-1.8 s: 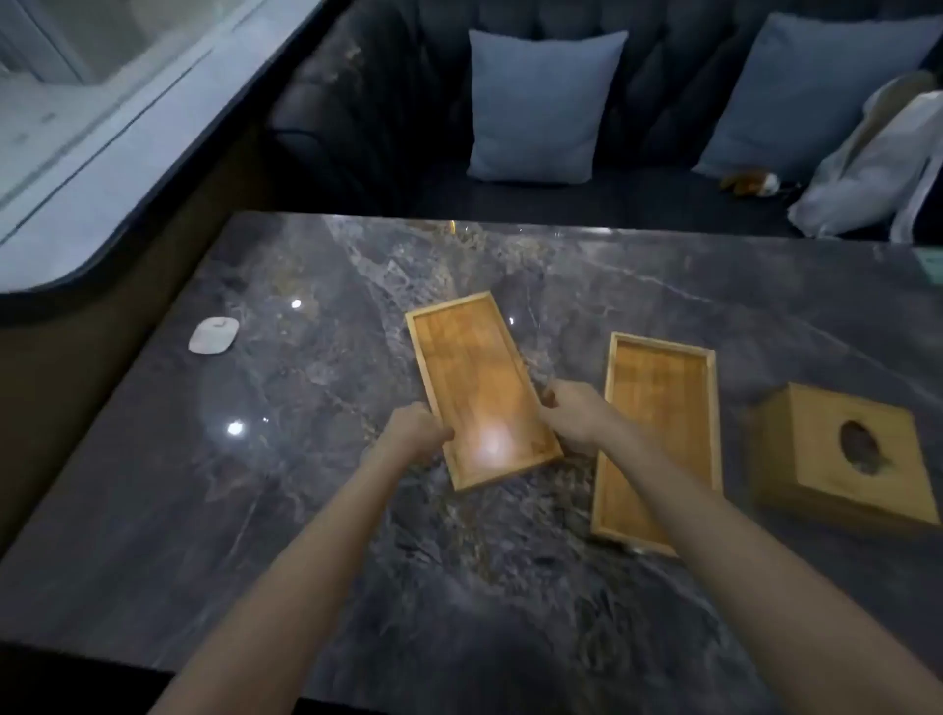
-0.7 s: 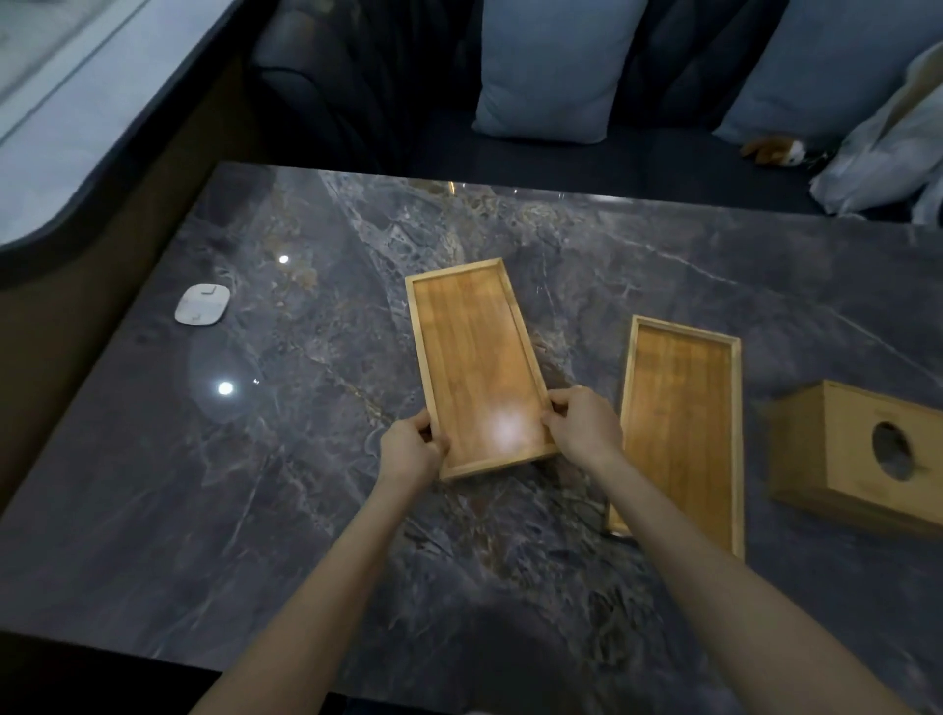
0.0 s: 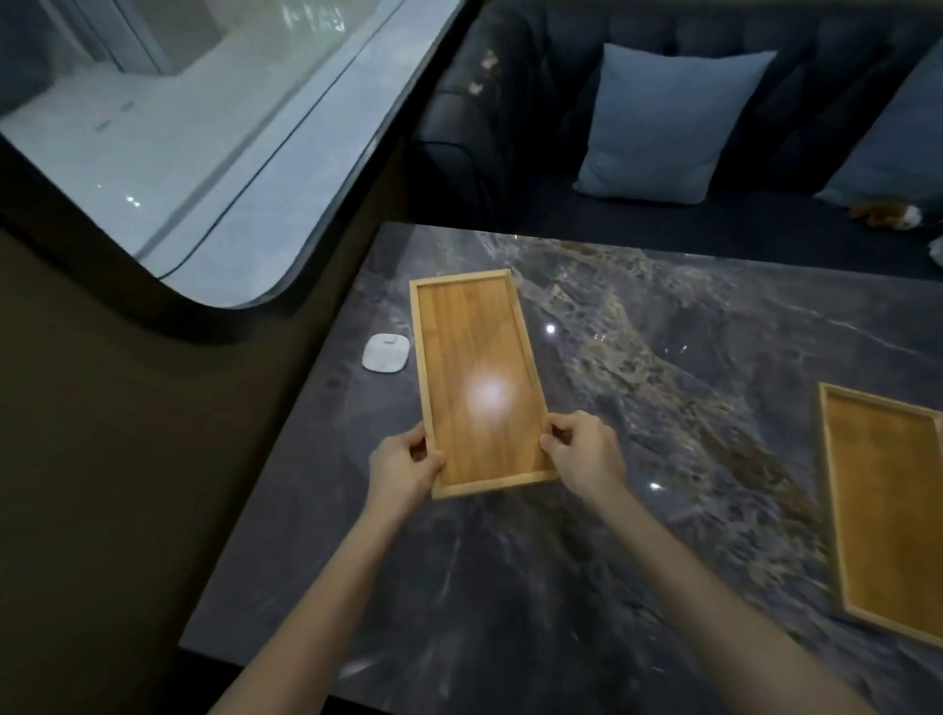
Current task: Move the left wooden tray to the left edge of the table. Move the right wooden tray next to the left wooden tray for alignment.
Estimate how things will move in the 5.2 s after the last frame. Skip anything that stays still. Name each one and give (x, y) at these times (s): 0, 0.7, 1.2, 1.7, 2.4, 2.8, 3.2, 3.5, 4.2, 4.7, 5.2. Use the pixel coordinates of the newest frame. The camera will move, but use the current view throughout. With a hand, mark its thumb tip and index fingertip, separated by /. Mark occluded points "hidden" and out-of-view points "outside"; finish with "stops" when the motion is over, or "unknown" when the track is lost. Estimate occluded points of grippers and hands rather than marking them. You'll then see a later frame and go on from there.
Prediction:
rectangular wooden tray: (479, 382) (377, 396) (364, 400) (362, 399) (361, 398) (359, 398) stops
rectangular wooden tray: (891, 509) (891, 509) (891, 509) (891, 509) (891, 509) (891, 509) (891, 509) (891, 509) (887, 510) (869, 510) (818, 463)
left hand: (441, 451)/(438, 421) (315, 440)/(315, 421) (296, 440)/(296, 421) (279, 442)/(280, 418) (280, 441)/(280, 422) (287, 439)/(284, 419) (389, 384)/(379, 407) (545, 388)/(520, 409) (872, 530)/(843, 546) (850, 559)/(842, 546) (802, 517)/(798, 498)
right hand: (548, 428)/(546, 419) (412, 439)/(412, 439) (386, 447)/(386, 457) (370, 449)/(375, 453) (375, 447)/(381, 445) (370, 446)/(383, 445) (458, 423)/(465, 436) (647, 442)/(654, 450) outside outside (942, 551)/(924, 545)

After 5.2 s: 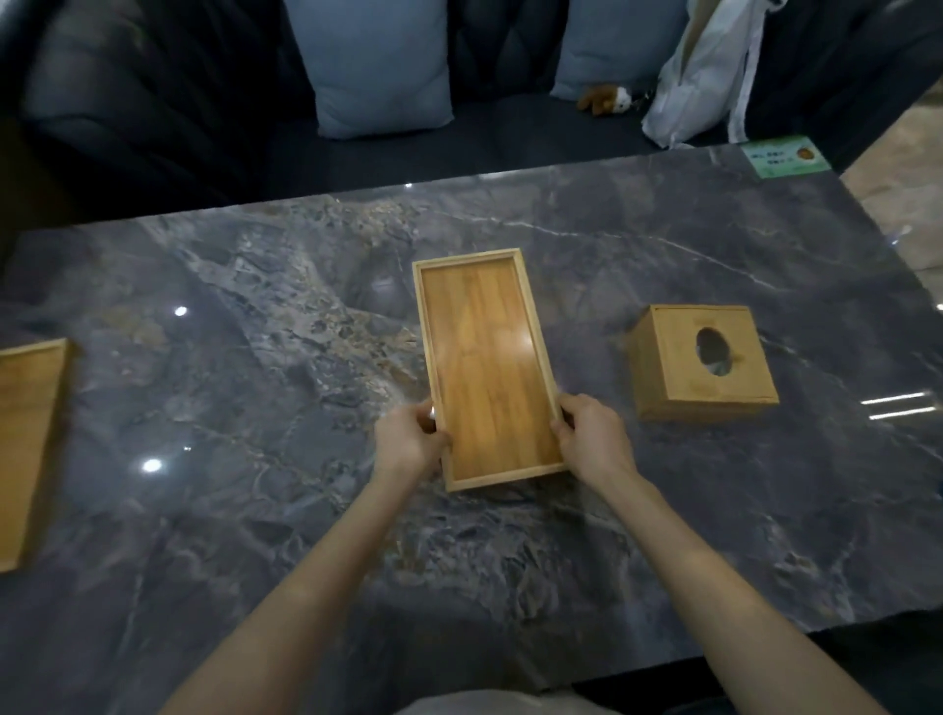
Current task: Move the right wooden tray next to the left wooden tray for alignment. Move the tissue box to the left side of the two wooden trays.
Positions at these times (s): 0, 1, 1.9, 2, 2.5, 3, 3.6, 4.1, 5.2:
rectangular wooden tray: (488, 367) (157, 425) (118, 429) (128, 430) (125, 431) (108, 436) stops
left hand: (443, 430)/(449, 411) (86, 497)/(102, 480) (24, 482)/(35, 451) (16, 492)/(18, 454) outside (9, 520)/(7, 474) (11, 519)/(12, 475) (15, 520)/outside (162, 431)/(165, 442)
right hand: (558, 415)/(556, 413) (215, 458)/(215, 459) (165, 464)/(178, 458) (163, 465)/(179, 461) (161, 477)/(180, 440) (145, 488)/(167, 453) (148, 490)/(170, 455) (149, 485)/(170, 447) (279, 425)/(304, 432)

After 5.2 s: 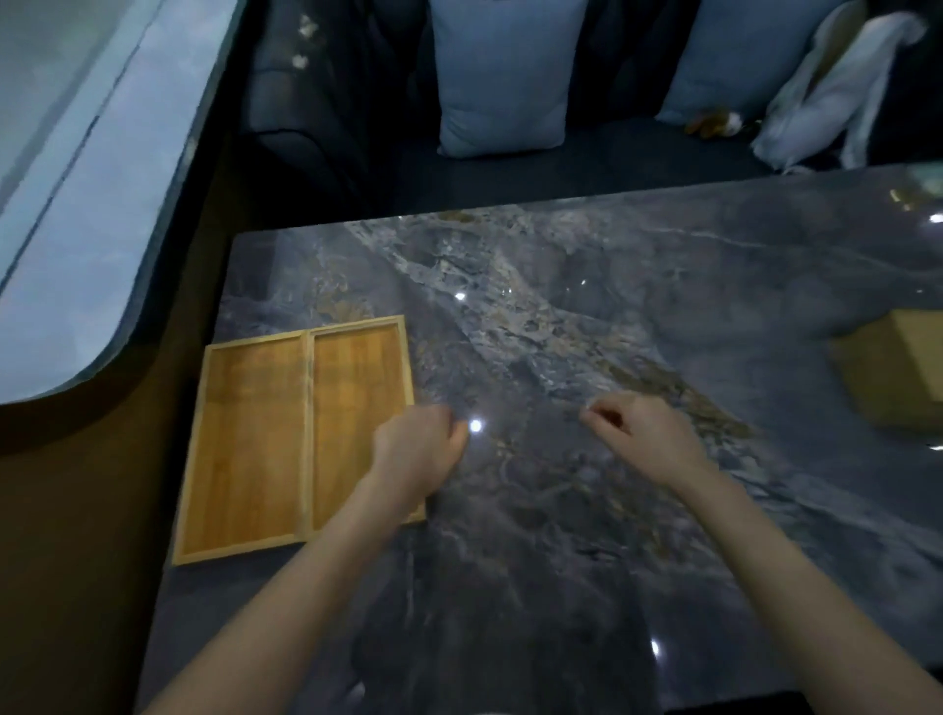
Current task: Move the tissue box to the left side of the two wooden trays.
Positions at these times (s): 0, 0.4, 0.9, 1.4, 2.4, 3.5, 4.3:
wooden tissue box: (899, 369) (899, 369) (866, 375) (856, 378) (535, 352) (210, 625) (219, 618)
left hand: (466, 413)/(449, 425) (759, 376)/(722, 389) (934, 370)/(874, 369) (936, 366)/(896, 366) (553, 377)/(543, 397) outside/(111, 712) outside
right hand: (581, 409)/(587, 418) (922, 391)/(920, 413) outside outside (638, 349)/(625, 363) (205, 651)/(233, 670) (168, 567)/(172, 545)

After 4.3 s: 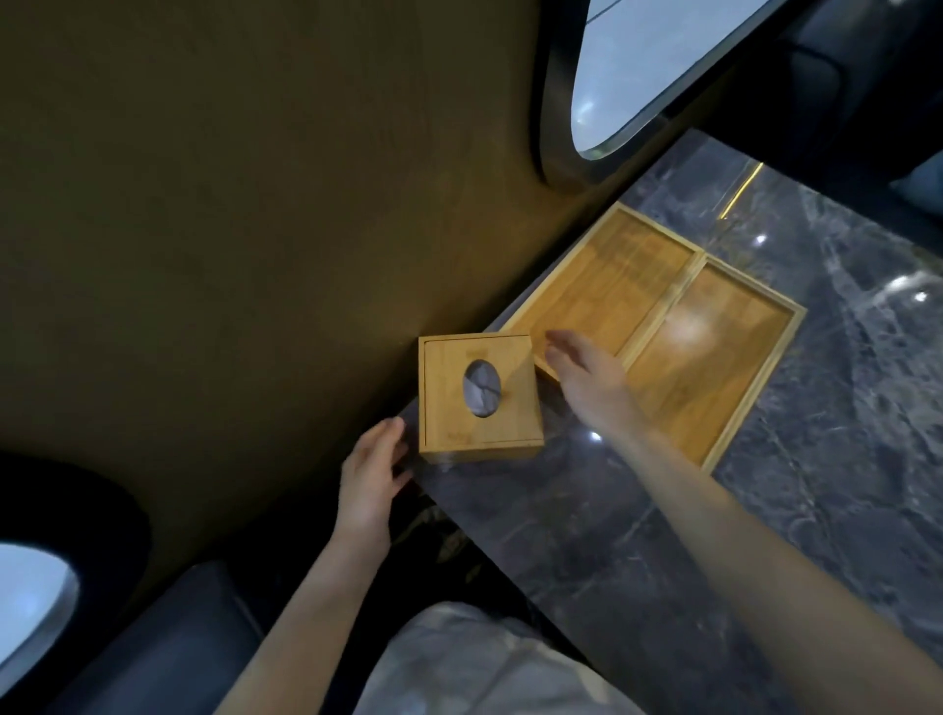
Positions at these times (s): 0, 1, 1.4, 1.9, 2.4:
wooden tissue box: (479, 397) (472, 394) (468, 379) (467, 372) (469, 370)
left hand: (401, 421)/(395, 420) (367, 398)/(411, 425) (372, 376)/(405, 398) (376, 364)/(407, 390) (384, 358)/(409, 389)
right hand: (549, 340)/(543, 327) (568, 331)/(522, 353) (579, 336)/(525, 358) (580, 328)/(522, 347) (581, 326)/(523, 346)

